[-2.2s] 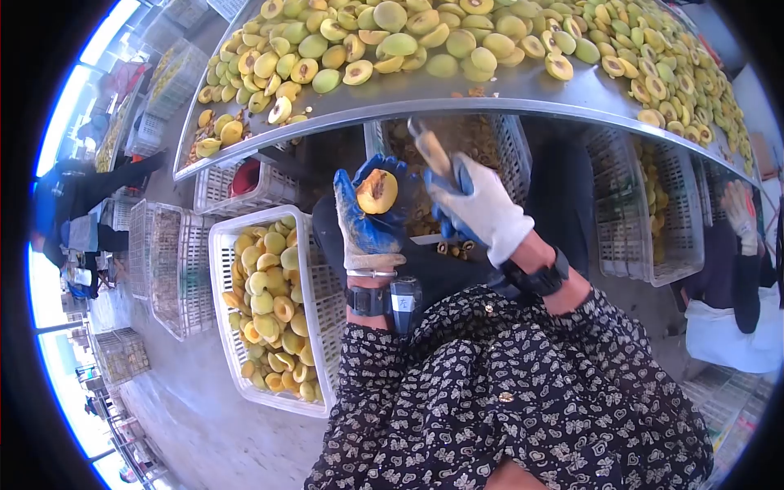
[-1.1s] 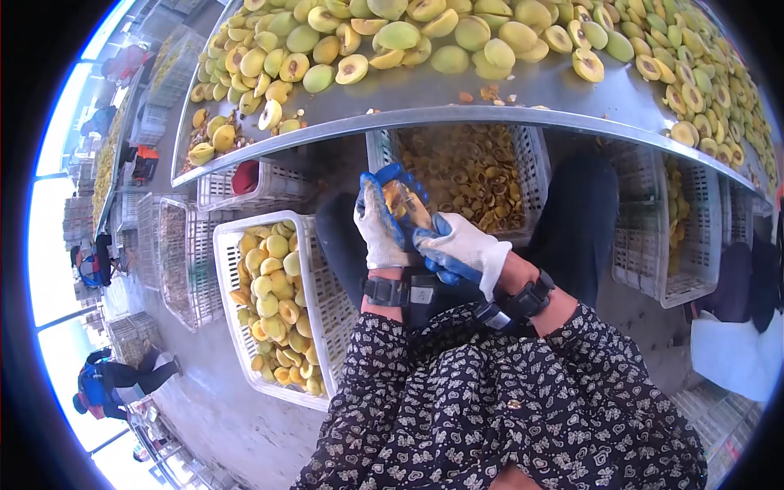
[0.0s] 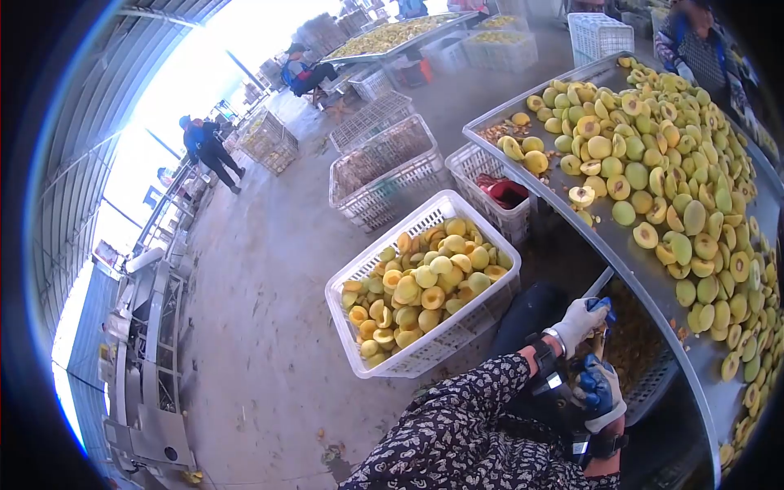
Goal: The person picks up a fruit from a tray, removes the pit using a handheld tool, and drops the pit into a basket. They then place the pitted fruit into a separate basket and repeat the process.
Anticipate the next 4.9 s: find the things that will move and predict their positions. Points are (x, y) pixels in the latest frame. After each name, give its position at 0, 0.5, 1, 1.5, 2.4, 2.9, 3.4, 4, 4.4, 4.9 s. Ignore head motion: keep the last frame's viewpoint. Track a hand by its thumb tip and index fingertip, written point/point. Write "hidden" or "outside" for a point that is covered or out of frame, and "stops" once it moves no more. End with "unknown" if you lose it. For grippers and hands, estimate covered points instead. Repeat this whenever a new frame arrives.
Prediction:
wooden-handled pitting tool: (598, 347) (595, 350) (601, 362) (624, 342) (616, 364) (597, 379) (606, 368) (628, 355) (608, 355) (603, 363)
orange-yellow peach half: hidden hidden hidden (616, 330) (460, 256) hidden hidden hidden hidden hidden
pale yellow peach half: (582, 195) (582, 195) (582, 195) (582, 195) (582, 195) (582, 195) (593, 201) (605, 292) (610, 328) (610, 340)
left hand: (609, 306)/(608, 316) (610, 315)/(609, 324) (618, 333)/(613, 344) (623, 310)/(624, 312) (462, 248)/(464, 237) (524, 203)/(520, 189) (591, 213)/(594, 190) (597, 264)/(617, 277) (608, 309)/(622, 316) (612, 310)/(628, 324)
right hand: (588, 365)/(591, 366) (588, 372)/(585, 372) (601, 371)/(598, 382) (620, 356)/(613, 359) (602, 380)/(606, 383) (593, 391)/(596, 394) (599, 381)/(600, 387) (609, 376)/(611, 379) (588, 377)/(599, 379) (581, 382)/(595, 387)

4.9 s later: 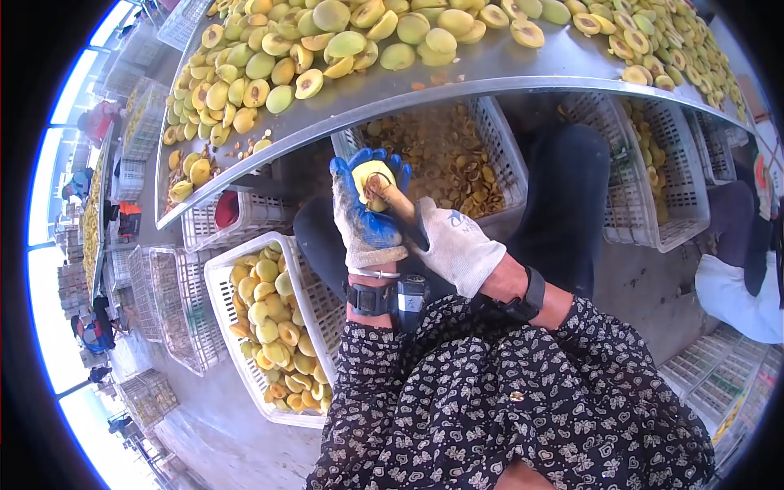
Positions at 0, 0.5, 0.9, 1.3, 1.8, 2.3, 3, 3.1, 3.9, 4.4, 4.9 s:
wooden-handled pitting tool: (398, 201) (400, 215) (399, 211) (404, 227) (408, 203) (421, 186) (433, 189) (439, 186) (382, 178) (379, 203) (395, 200)
pale yellow peach half: (372, 183) (382, 197) (380, 194) (393, 201) (402, 187) (358, 199) hidden hidden hidden hidden hidden
yellow peach half with dark pit: (309, 83) (309, 83) (309, 83) (309, 83) (309, 83) (309, 83) (309, 83) (310, 82) (337, 171) (361, 184) (388, 185)
left hand: (331, 170)/(364, 152) (347, 177)/(377, 175) (346, 179)/(374, 173) (363, 177)/(389, 177) (380, 157)/(406, 167) (326, 176)/(343, 173) (283, 98)/(270, 87) (312, 82)/(299, 68) (294, 158)/(323, 137) (327, 155)/(356, 158) (374, 148)/(390, 160)
right hand: (406, 238)/(426, 219) (423, 249)/(427, 239) (419, 246)/(425, 235) (402, 253)/(409, 260) (424, 221)/(418, 241) (432, 204)/(425, 224) (439, 211)/(452, 207) (444, 209)/(455, 206) (399, 207)/(411, 192) (403, 232)/(407, 224) (415, 216)/(411, 235)

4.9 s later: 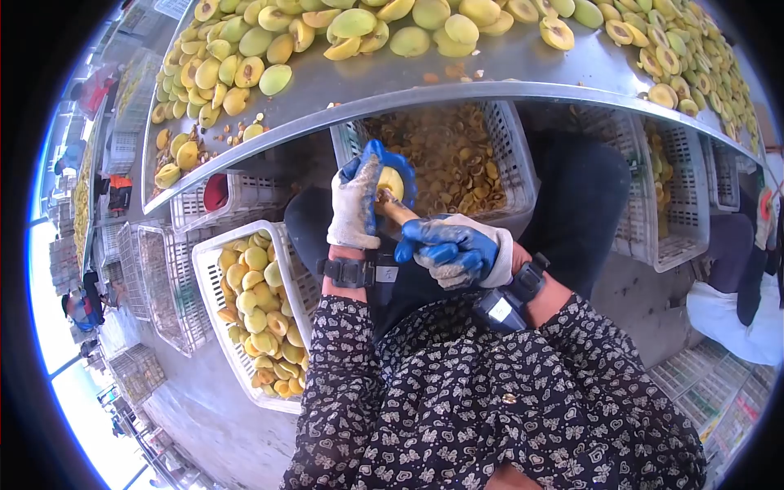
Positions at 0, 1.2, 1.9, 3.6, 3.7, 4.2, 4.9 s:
wooden-handled pitting tool: (397, 212) (392, 190) (452, 196) (390, 184) (385, 189) (386, 194) (399, 220)
yellow peach half with dark pit: (388, 186) (375, 168) (251, 255) hidden hidden hidden hidden
green-skinned peach half: (276, 80) (276, 80) (276, 80) (347, 167) (354, 172) (363, 175) (380, 194)
left hand: (377, 148)/(393, 160) (339, 138)/(366, 137) (231, 243)/(232, 235) (327, 163)/(345, 142) (316, 167)/(346, 146) (320, 165)/(366, 146) (364, 157)/(380, 171)
right hand: (417, 232)/(412, 252) (406, 223)/(418, 218) (462, 210)/(462, 197) (408, 223)/(422, 206) (404, 225)/(417, 206) (396, 230)/(413, 217) (398, 250)/(411, 253)

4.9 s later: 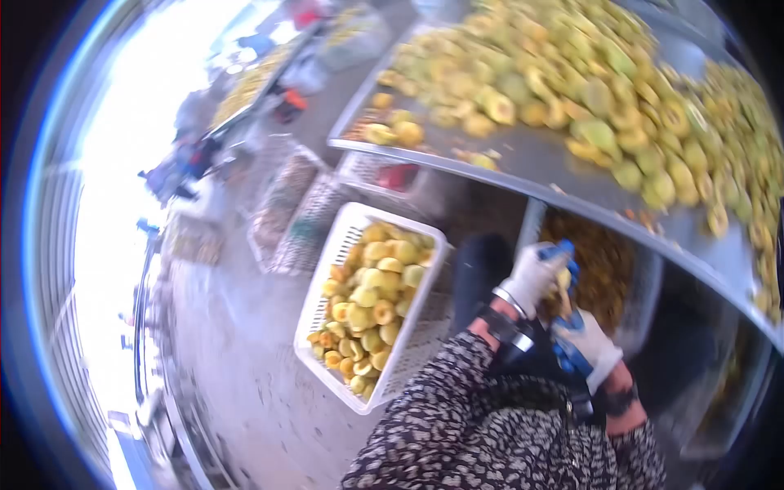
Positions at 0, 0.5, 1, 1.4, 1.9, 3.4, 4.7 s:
wooden-handled pitting tool: (565, 304) (558, 301) (553, 299) (545, 295) (557, 300) (591, 302) (574, 298)
green-skinned peach half: (564, 278) (554, 276) (546, 277) (533, 271) (555, 277) hidden hidden
green-skinned peach half: (595, 134) (595, 134) (595, 134) (595, 134) (595, 134) (595, 138) (568, 274)
left hand: (569, 245)/(571, 262) (559, 247)/(559, 262) (545, 244)/(546, 261) (521, 240)/(529, 251) (566, 249)/(564, 261) (606, 153)/(605, 123) (567, 243)/(578, 250)
right hand: (550, 324)/(557, 332) (551, 324)/(552, 326) (551, 322)/(552, 325) (539, 316)/(539, 320) (559, 317)/(552, 323) (587, 321)/(592, 322) (562, 323)/(563, 327)

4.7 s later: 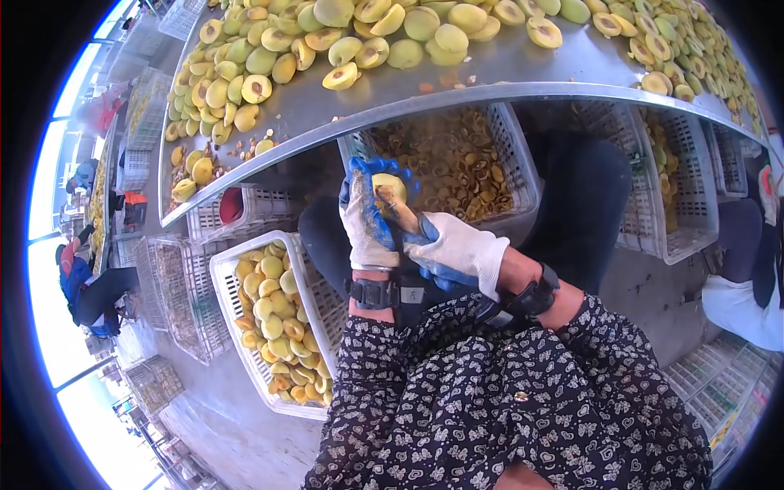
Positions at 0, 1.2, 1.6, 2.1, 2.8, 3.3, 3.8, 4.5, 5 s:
wooden-handled pitting tool: (401, 213) (402, 190) (471, 189) (467, 181) (433, 123) (425, 194) (413, 221) (415, 224) (418, 227)
green-skinned peach half: (388, 191) (377, 177) (245, 287) hidden hidden hidden hidden hidden hidden
yellow peach half: (341, 77) (341, 77) (341, 77) (338, 74) (402, 147) (385, 191) (398, 197) (402, 200) (405, 206)
left hand: (356, 167)/(379, 163) (354, 157)/(365, 149) (232, 274)/(228, 267) (338, 72)/(311, 71) (374, 131)/(376, 125) (350, 173)/(382, 155) (369, 173)/(389, 171) (374, 175)/(397, 179) (391, 174)/(408, 185)
right hand: (404, 246)/(413, 247) (436, 207)/(439, 201) (476, 197)/(484, 200) (474, 202)/(481, 204) (421, 156)/(424, 158) (427, 226)/(442, 211) (422, 254)/(435, 242) (421, 256)/(428, 250) (418, 251)/(424, 260)

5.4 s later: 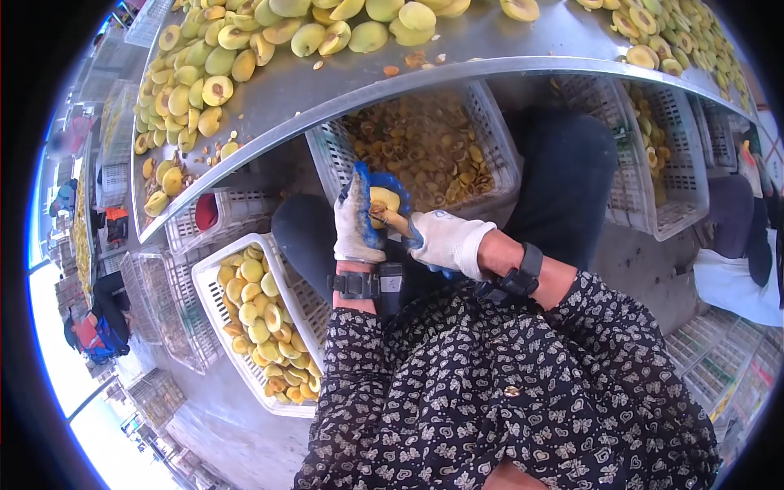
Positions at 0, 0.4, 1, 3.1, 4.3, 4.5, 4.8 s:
wooden-handled pitting tool: (396, 222) (400, 217) (393, 220) (375, 162) (388, 220) stops
yellow-green peach half: (307, 39) (307, 39) (307, 39) (317, 153) (378, 193) (376, 197) (383, 204)
left hand: (360, 171)/(383, 181) (349, 166)/(381, 170) (339, 169)/(373, 172) (338, 151)/(321, 133) (345, 166)/(376, 168) (353, 169)/(376, 173) (363, 176)/(387, 181)
right hand: (404, 246)/(416, 251) (400, 244)/(414, 248) (405, 235)/(398, 251) (388, 202)/(402, 185) (386, 250)/(392, 256) (395, 244)/(394, 254) (406, 236)/(398, 252)

